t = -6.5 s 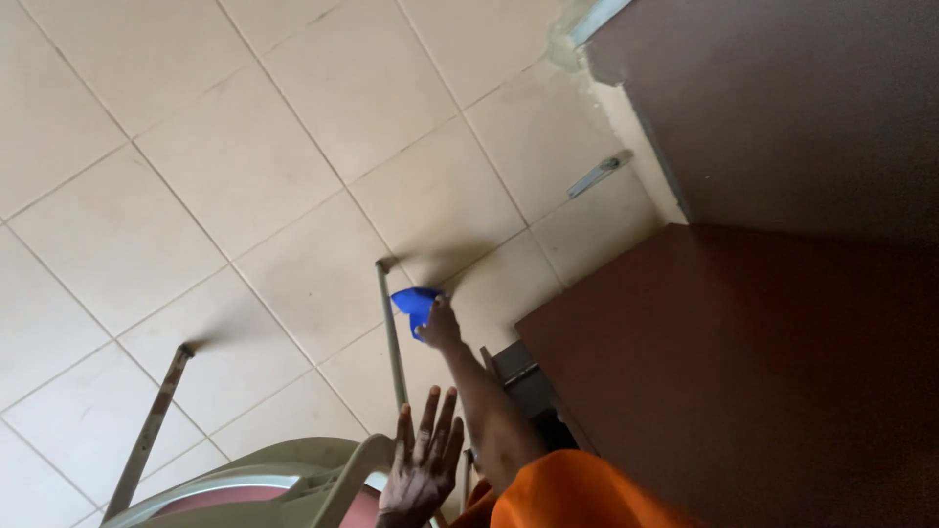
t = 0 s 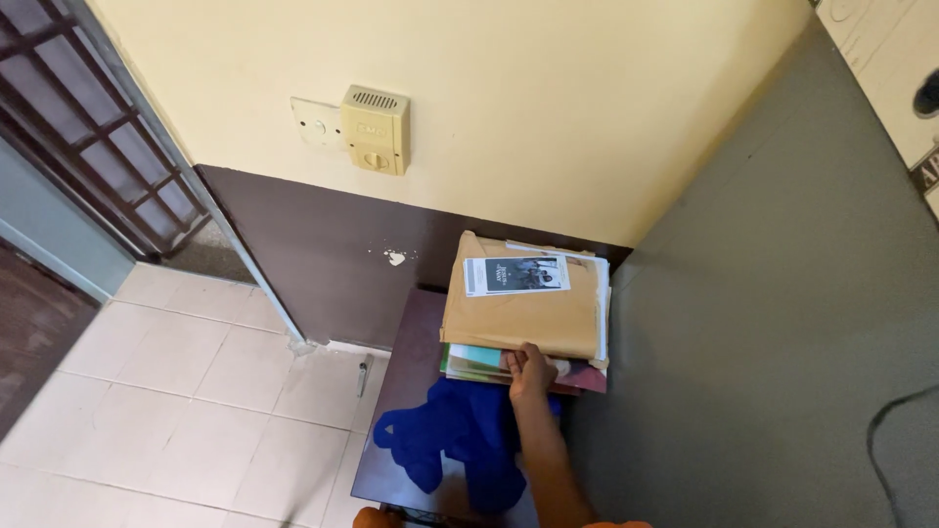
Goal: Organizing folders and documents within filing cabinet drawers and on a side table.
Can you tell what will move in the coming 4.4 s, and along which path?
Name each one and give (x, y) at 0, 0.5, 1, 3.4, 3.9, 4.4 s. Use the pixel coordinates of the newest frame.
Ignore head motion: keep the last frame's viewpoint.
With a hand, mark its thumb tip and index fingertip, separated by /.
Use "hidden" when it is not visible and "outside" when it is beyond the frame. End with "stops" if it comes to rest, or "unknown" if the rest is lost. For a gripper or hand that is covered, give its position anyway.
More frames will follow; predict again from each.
right hand: (526, 344)/(530, 345) (354, 491)/(359, 427) outside outside outside outside

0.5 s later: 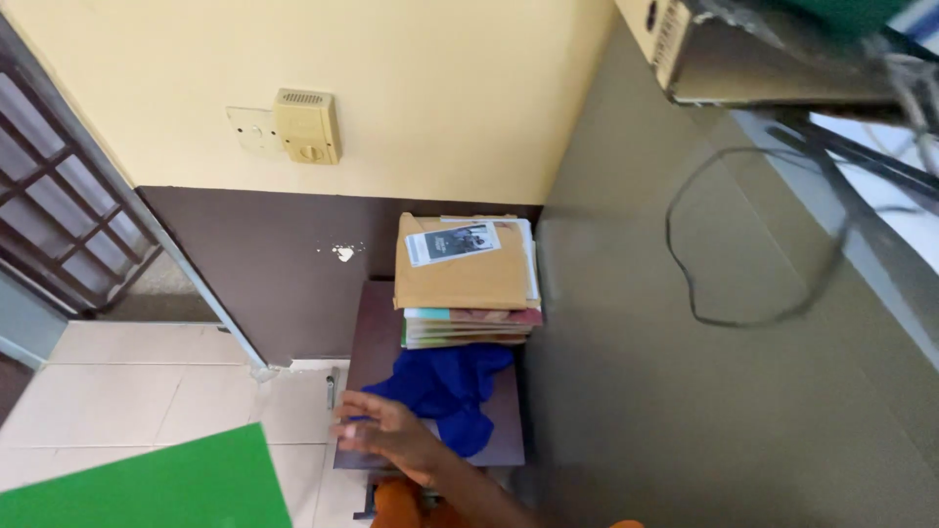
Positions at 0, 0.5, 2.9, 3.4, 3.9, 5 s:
right hand: (351, 427)/(348, 393) outside/(415, 501) outside outside outside outside

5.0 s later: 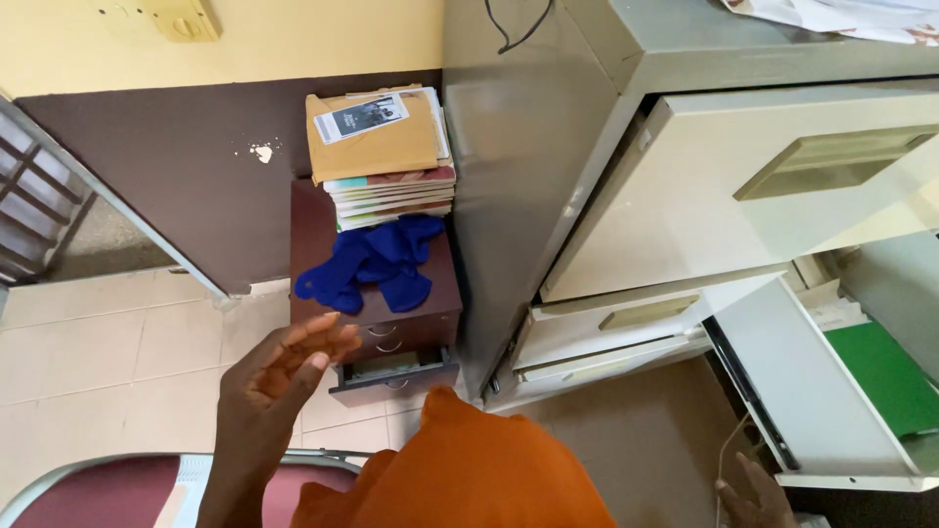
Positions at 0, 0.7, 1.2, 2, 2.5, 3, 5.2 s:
bundle of brown envelopes and papers: (374, 135) (374, 135) (374, 135) (374, 135) (374, 161) (383, 183) (649, 421)
left hand: (322, 358)/(327, 319) (314, 310)/(316, 276) (325, 252)/(309, 201) (405, 239)/(405, 187) (409, 232)/(416, 180) (374, 201)/(369, 154) (516, 437)/(525, 414)
right hand: (717, 481)/(737, 456) (684, 486)/(689, 464) (500, 371)/(508, 345) (539, 380)/(549, 360) (520, 382)/(531, 361) (430, 264)/(437, 250) (667, 485)/(704, 466)

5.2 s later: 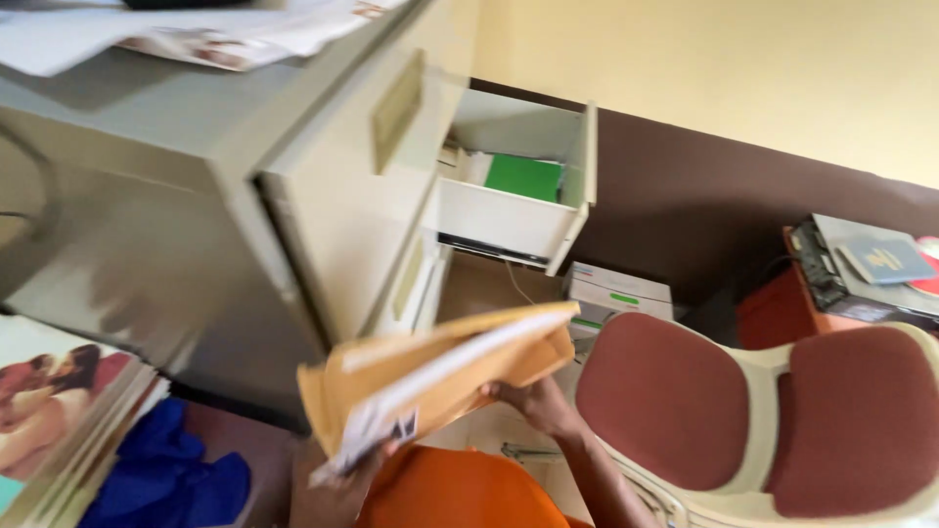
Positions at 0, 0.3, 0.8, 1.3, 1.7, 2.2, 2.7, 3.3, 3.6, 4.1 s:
bundle of brown envelopes and papers: (437, 375) (514, 303) (566, 171) (586, 127) (530, 134) (520, 185) (512, 186) stops
left hand: (391, 491)/(380, 469) (476, 350)/(463, 338) (532, 215)/(523, 216) (540, 231)/(513, 204) (496, 206)/(473, 184) (502, 191)/(478, 175) (493, 193)/(467, 179) (479, 205)/(454, 190) (473, 205)/(448, 186) (458, 258)/(429, 236)
right hand: (485, 389)/(489, 353) (533, 364)/(594, 303) (535, 285)/(547, 229) (598, 184)/(604, 185) (550, 160)/(549, 166) (528, 183)/(535, 183) (503, 184)/(509, 163) (495, 208)/(523, 190) (491, 203)/(523, 186) (492, 164)/(498, 147)

